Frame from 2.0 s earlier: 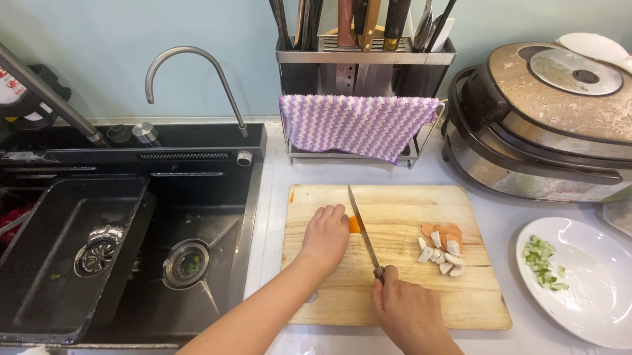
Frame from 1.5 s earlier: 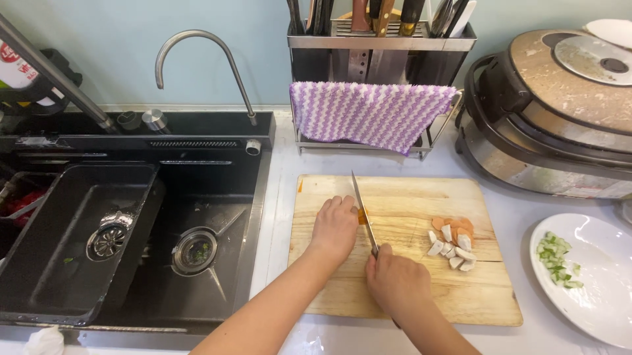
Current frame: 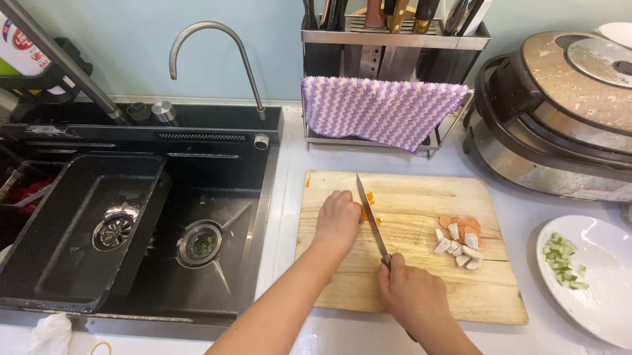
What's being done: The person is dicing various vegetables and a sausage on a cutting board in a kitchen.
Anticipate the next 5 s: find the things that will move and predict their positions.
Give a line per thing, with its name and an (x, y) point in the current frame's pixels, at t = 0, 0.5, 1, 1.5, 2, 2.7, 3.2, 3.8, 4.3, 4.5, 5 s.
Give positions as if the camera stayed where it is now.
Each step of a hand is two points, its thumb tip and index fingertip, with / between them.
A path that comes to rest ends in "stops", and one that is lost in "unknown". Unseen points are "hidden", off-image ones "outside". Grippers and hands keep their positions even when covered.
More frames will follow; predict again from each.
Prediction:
left hand: (355, 219)/(357, 219) (361, 220)/(357, 216) (348, 220)/(348, 220) (353, 221)/(351, 219) (351, 219)/(350, 217) (354, 222)/(349, 197) (342, 222)/(345, 221) (346, 221)/(344, 220) (348, 222)/(346, 216) (352, 224)/(345, 205) (341, 223)/(341, 226)

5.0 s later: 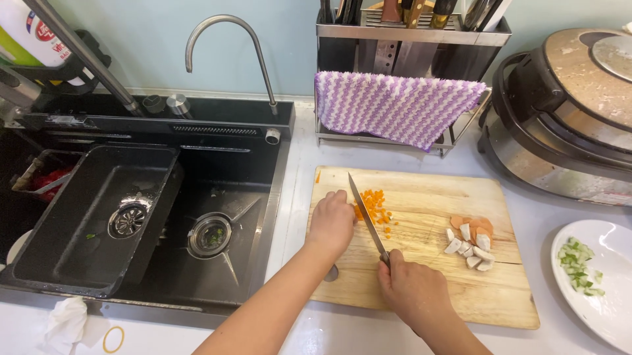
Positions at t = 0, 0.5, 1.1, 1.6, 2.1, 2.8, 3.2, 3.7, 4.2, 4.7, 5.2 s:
kitchen knife with dark wooden handle: (378, 242) (387, 252) (374, 243) (378, 245) (386, 256) (370, 245) (385, 252) (370, 244) (373, 249) (388, 246) (403, 239)
left hand: (350, 220)/(350, 222) (353, 222)/(347, 221) (354, 222)/(347, 217) (352, 223)/(347, 214) (353, 220)/(344, 216) (344, 220)/(339, 220) (346, 222)/(340, 220) (346, 221)/(343, 219) (340, 224)/(340, 220) (348, 217)/(346, 216) (391, 217)/(381, 190)
right hand: (382, 266)/(397, 270) (393, 275)/(409, 281) (379, 263)/(395, 268) (385, 267)/(402, 272) (394, 278)/(410, 280) (375, 266)/(391, 270) (393, 276)/(408, 278) (376, 266)/(393, 270) (382, 272)/(398, 275) (397, 268)/(411, 268) (413, 258)/(428, 247)

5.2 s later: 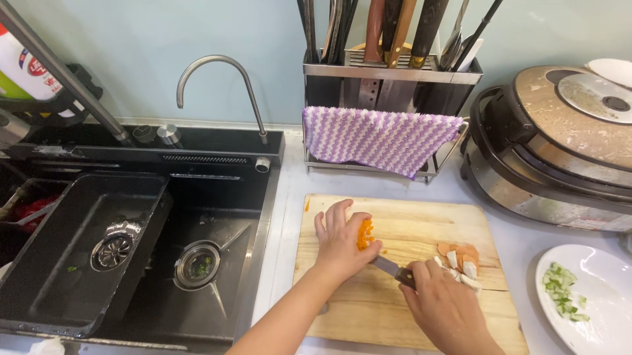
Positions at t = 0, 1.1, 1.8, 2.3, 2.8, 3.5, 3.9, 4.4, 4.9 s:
kitchen knife with dark wooden handle: (390, 268) (412, 265) (375, 277) (394, 265) (590, 316) outside outside outside outside
bunch of cut orange carrot: (364, 234) (365, 239) (356, 219) (378, 224) (580, 259) hidden hidden hidden (589, 288)
left hand: (378, 246)/(368, 219) (381, 265)/(358, 207) (356, 222)/(353, 205) (357, 212)/(357, 196) (558, 235)/(557, 219) (631, 271)/outside outside (608, 284)/outside (602, 250)/(627, 250)
right hand: (401, 287)/(415, 275) (422, 288)/(423, 264) (381, 296)/(380, 272) (400, 290)/(403, 265) (591, 345)/(599, 317) outside outside outside outside

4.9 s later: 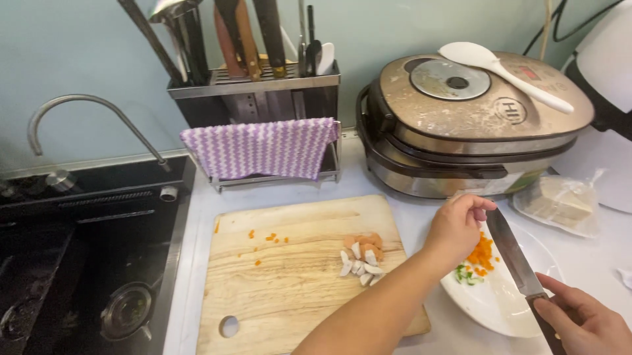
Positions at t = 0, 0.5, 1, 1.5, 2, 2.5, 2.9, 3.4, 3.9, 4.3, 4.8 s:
kitchen knife with dark wooden handle: (525, 279) (311, 257) (282, 274) (306, 285) (477, 274) (543, 289) (560, 297) (540, 292) (426, 266) (350, 271) (329, 267)
few small carrot bits: (269, 239) (269, 239) (246, 243) (350, 242) (478, 240) hidden hidden hidden hidden hidden hidden
white sausage piece: (346, 268) (346, 268) (346, 268) (346, 268) (346, 268) (346, 268) (346, 268) (346, 268) (350, 267) (288, 253) (284, 245)
left hand: (472, 216)/(490, 212) (240, 251)/(245, 215) (245, 244)/(233, 219) (260, 234)/(248, 214) (460, 217)/(457, 181) (486, 226)/(503, 214) (480, 237)/(500, 216) (462, 236)/(481, 215) (355, 272)/(356, 260) (286, 258)/(288, 250) (286, 250)/(281, 242)
right hand: (539, 303)/(540, 282) (319, 277)/(318, 252) (294, 290)/(288, 264) (314, 299)/(310, 280) (488, 294)/(478, 272) (571, 309)/(549, 295) (595, 315)/(572, 303) (556, 318)/(552, 294) (431, 288)/(429, 264) (357, 293)/(357, 275) (336, 294)/(343, 274)

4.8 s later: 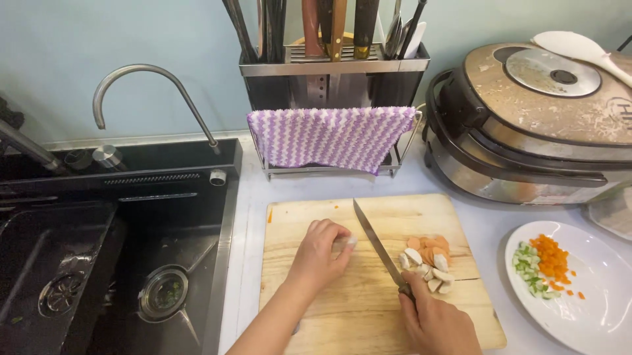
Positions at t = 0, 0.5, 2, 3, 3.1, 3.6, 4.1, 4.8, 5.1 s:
kitchen knife with dark wooden handle: (392, 268) (380, 270) (393, 278) (384, 276) (381, 275) (392, 279) (392, 274) (378, 274) (384, 275)
white sausage piece: (348, 242) (349, 233) (349, 237) (348, 237) (346, 237) hidden hidden (370, 242) (370, 242)
white sausage piece: (404, 260) (404, 260) (404, 260) (404, 260) (404, 260) (405, 259) (356, 216) (341, 240) (341, 241)
left hand: (351, 247)/(347, 239) (350, 236)/(348, 237) (347, 239)/(342, 241) (346, 239)/(339, 243) (346, 240)/(338, 243) (404, 249)/(402, 247) (360, 220)/(356, 217) (342, 241)/(335, 243) (341, 240)/(335, 241)
right hand: (403, 298)/(407, 277) (395, 305)/(396, 280) (408, 308)/(408, 284) (398, 303)/(395, 284) (393, 301)/(391, 281) (404, 304)/(403, 287) (407, 303)/(407, 283) (394, 303)/(392, 281) (400, 303)/(402, 287)

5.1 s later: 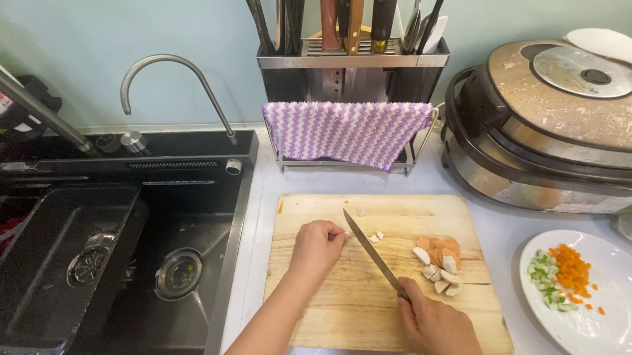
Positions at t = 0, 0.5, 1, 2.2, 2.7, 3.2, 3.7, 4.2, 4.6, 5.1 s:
white sausage piece: (348, 237) (350, 236) (347, 238) (347, 238) (358, 240) (371, 243) stops
white sausage piece: (422, 255) (422, 255) (422, 255) (422, 255) (426, 257) (330, 234) (346, 236) stops
left hand: (347, 235)/(341, 236) (344, 237)/(341, 239) (343, 238)/(338, 240) (343, 240)/(337, 239) (421, 261)/(428, 251) (328, 239)/(326, 229) (348, 237)/(339, 238) (346, 235)/(338, 237) (346, 238)/(336, 241) (344, 236)/(339, 236)

